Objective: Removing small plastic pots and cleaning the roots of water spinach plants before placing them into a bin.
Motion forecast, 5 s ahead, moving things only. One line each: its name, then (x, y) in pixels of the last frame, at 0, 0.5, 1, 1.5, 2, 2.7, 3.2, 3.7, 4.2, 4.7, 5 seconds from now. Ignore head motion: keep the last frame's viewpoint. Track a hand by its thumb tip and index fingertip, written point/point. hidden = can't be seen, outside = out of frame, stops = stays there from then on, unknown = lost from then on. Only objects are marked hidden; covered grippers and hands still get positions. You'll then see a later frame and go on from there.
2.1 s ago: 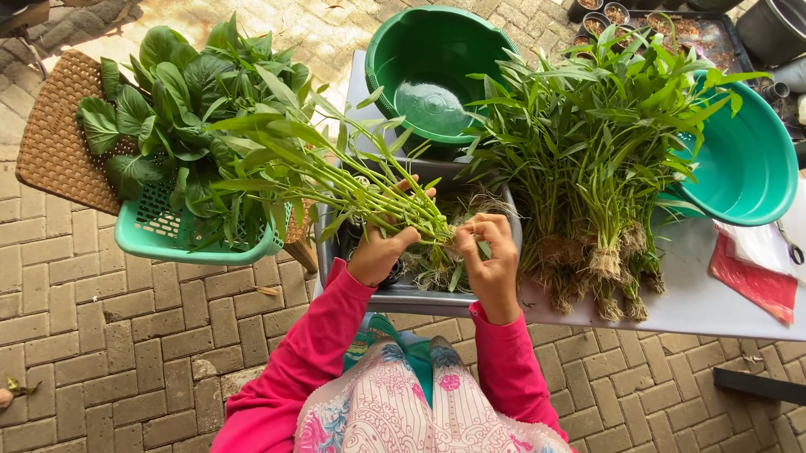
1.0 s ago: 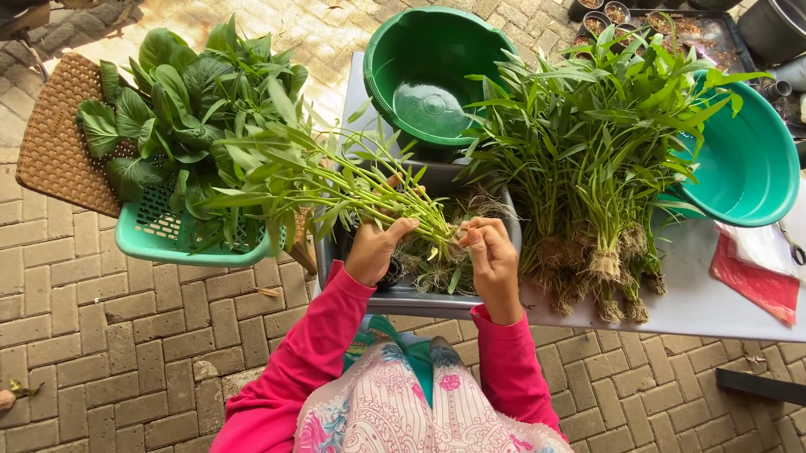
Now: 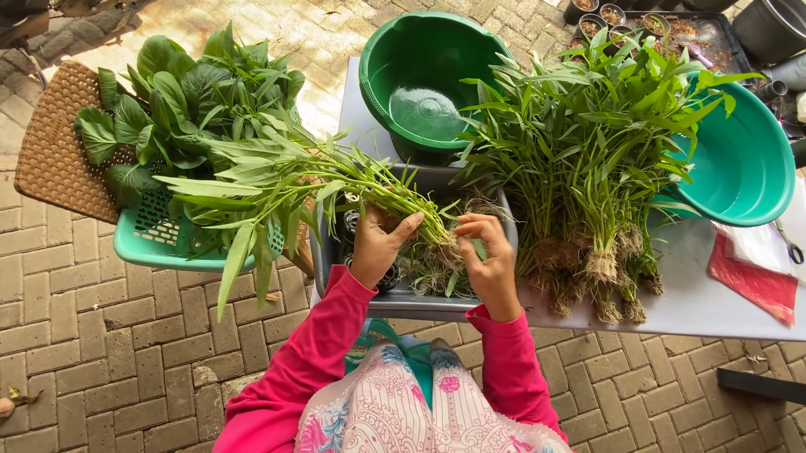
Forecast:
bunch of water spinach with roots: (338, 174) (336, 174) (343, 168) (350, 173) (348, 169) (343, 169) (341, 174) (340, 154) (325, 173) (355, 154) (363, 153)
left hand: (417, 217)/(404, 195) (424, 228)/(402, 195) (421, 235)/(413, 190) (422, 225)/(415, 190) (422, 219)/(412, 204) (417, 215)/(408, 203) (416, 216)/(404, 195) (416, 212)/(401, 171) (397, 218)/(406, 229) (422, 204)/(429, 193) (412, 201)/(425, 198)
right hand: (460, 236)/(460, 228) (439, 239)/(441, 231) (443, 237)/(443, 228) (444, 237)/(446, 232) (474, 232)/(478, 230) (440, 253)/(434, 240) (459, 239)/(462, 238) (453, 240)/(447, 223) (475, 236)/(455, 227) (448, 241)/(452, 228) (448, 239)/(452, 239)

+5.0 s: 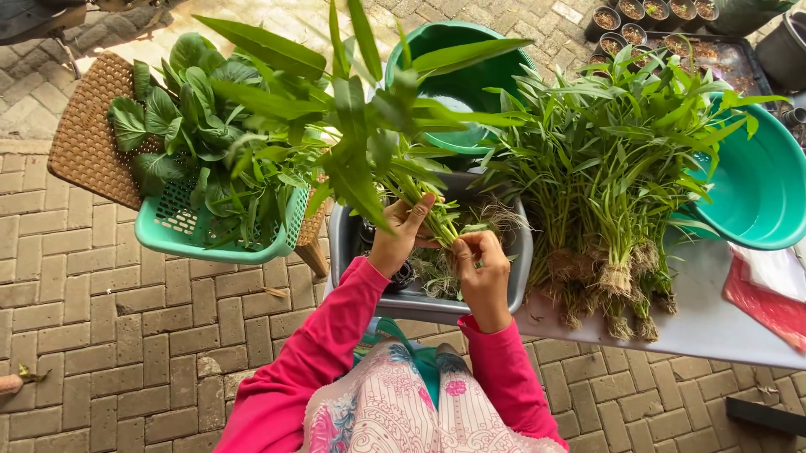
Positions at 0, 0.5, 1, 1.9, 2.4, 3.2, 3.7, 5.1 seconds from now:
bunch of water spinach with roots: (380, 151) (408, 147) (421, 152) (431, 159) (438, 158) (443, 161) (449, 161) (441, 162)
left hand: (425, 201)/(437, 199) (434, 206)/(444, 208) (443, 214)/(448, 216) (445, 221)/(449, 223) (452, 228)/(457, 232) (455, 233)/(462, 234) (455, 234)/(459, 235) (444, 232)/(451, 233)
right hand: (459, 240)/(462, 240) (449, 237)/(462, 225) (456, 234)/(458, 231) (464, 162)/(489, 143) (481, 146)/(490, 138) (473, 150)/(484, 143) (467, 162)/(484, 143) (474, 189)/(474, 168)

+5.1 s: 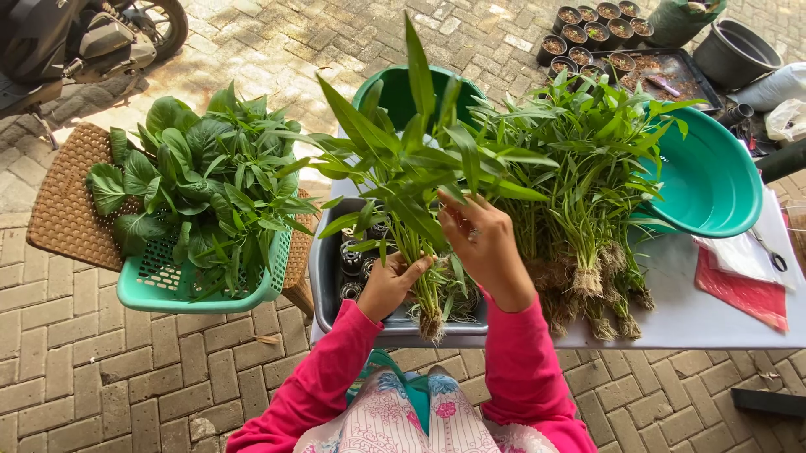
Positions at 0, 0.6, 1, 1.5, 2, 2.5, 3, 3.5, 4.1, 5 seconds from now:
bunch of water spinach with roots: (413, 195) (429, 203) (432, 203) (432, 204) (434, 208) (442, 212) (440, 209) (440, 210) (397, 198) (428, 221)
left hand: (425, 259)/(432, 260) (433, 267)/(435, 262) (434, 271)/(434, 265) (440, 274)/(445, 273) (447, 279)/(452, 282) (449, 278)/(449, 275) (448, 278)/(447, 277) (443, 281)/(443, 278) (407, 262)/(412, 261) (426, 279)/(424, 271)
right hand: (444, 216)/(442, 198) (459, 205)/(451, 192) (467, 199)/(460, 188) (441, 215)/(449, 198) (449, 215)/(457, 196) (440, 220)/(444, 200) (440, 220)/(447, 200) (444, 216)/(446, 204) (457, 255)/(469, 251) (486, 201)/(495, 190)

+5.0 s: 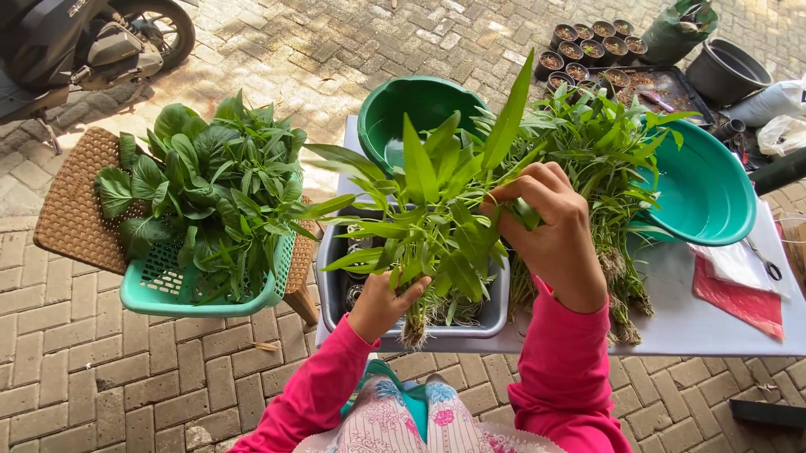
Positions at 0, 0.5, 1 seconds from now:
bunch of water spinach with roots: (428, 226) (443, 233) (441, 228)

